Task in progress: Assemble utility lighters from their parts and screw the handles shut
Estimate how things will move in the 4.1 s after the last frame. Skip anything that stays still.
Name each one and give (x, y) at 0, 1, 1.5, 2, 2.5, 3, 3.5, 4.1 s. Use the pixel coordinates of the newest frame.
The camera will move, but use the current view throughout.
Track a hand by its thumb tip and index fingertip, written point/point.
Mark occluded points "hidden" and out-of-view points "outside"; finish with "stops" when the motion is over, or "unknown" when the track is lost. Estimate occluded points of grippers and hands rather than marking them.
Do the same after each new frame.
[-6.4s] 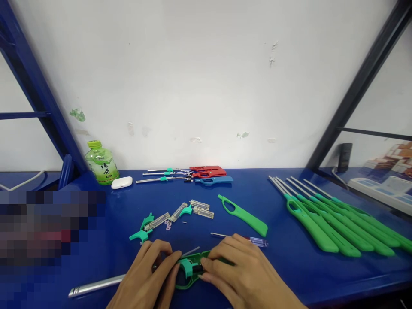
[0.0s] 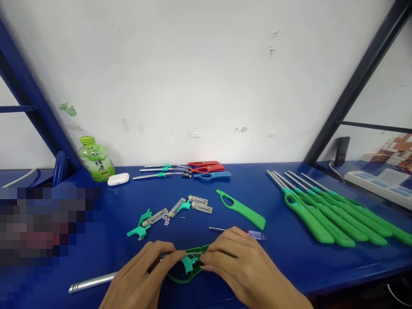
left hand: (158, 265)/(183, 255) (161, 262)/(183, 254) (162, 261)/(184, 256) (178, 268)/(188, 263) (183, 270)/(188, 265) unknown
right hand: (201, 264)/(198, 266) (203, 267)/(199, 267) (204, 264)/(200, 264) (203, 266)/(202, 269) (198, 280)/(209, 283) (207, 257)/(188, 245) (207, 261)/(189, 259) (207, 260)/(197, 261)

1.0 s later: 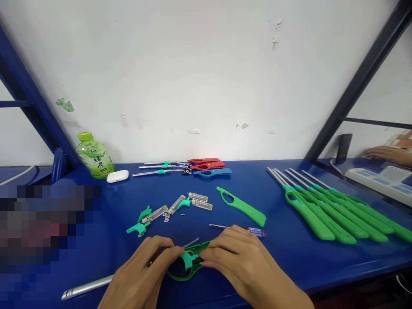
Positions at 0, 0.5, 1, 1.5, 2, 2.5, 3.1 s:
left hand: (161, 259)/(182, 250) (161, 258)/(184, 253) (178, 265)/(187, 259) (183, 267)/(188, 262) unknown
right hand: (203, 264)/(199, 264) (204, 261)/(199, 261) (203, 263)/(202, 265) (198, 277)/(209, 279) (207, 254)/(188, 242) (207, 258)/(189, 256) (207, 257)/(197, 258)

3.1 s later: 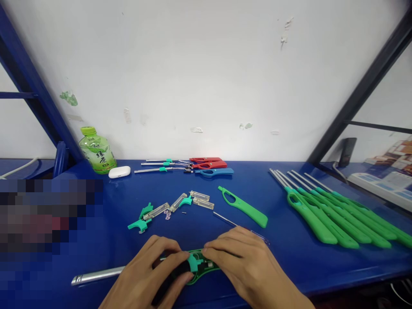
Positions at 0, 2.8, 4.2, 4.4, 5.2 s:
green utility lighter body with metal barrel: (193, 264) (181, 250) stops
clear fuel tank: (203, 203) hidden (190, 202) (189, 204) (187, 207)
left hand: (185, 265)/(192, 257) (223, 179)/(222, 177) (174, 198)/(181, 205) (175, 200)/(182, 204) (180, 202)/(182, 208)

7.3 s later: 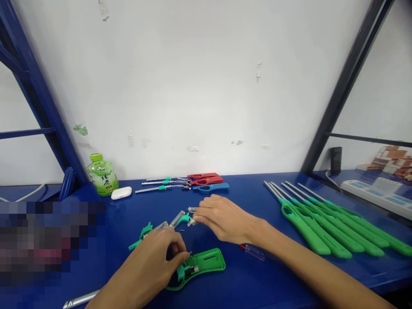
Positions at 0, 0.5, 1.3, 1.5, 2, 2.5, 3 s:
clear fuel tank: (193, 221) (195, 242) (195, 241) (195, 241) (194, 240) stops
left hand: (187, 250)/(183, 262) (187, 240)/(185, 254) (186, 242)/(183, 256) (186, 242)/(184, 256) (185, 241)/(185, 253) (187, 240)/(186, 253) (185, 239)/(187, 250)
right hand: (195, 217)/(200, 225) (194, 234)/(211, 246) (195, 233)/(211, 244) (194, 232)/(210, 244) (193, 234)/(206, 246) stops

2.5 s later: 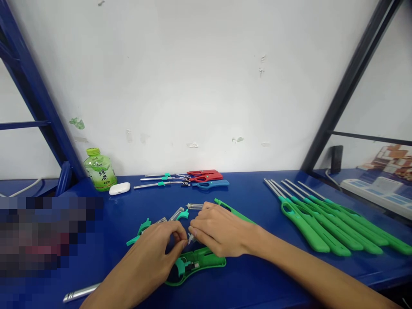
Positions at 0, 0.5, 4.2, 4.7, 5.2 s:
clear fuel tank: (192, 237) (192, 235) (208, 253) (204, 256) (204, 257)
right hand: (191, 232)/(202, 243) (191, 230)/(203, 240) (203, 270)/(197, 260) stops

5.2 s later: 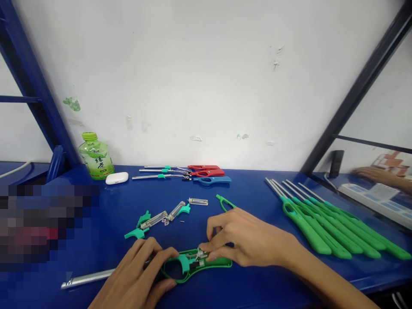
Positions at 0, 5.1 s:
green handle cover half: (225, 203) (241, 211)
clear fuel tank: (206, 253) (214, 253)
right hand: (207, 264)/(200, 257) (246, 213)/(248, 215)

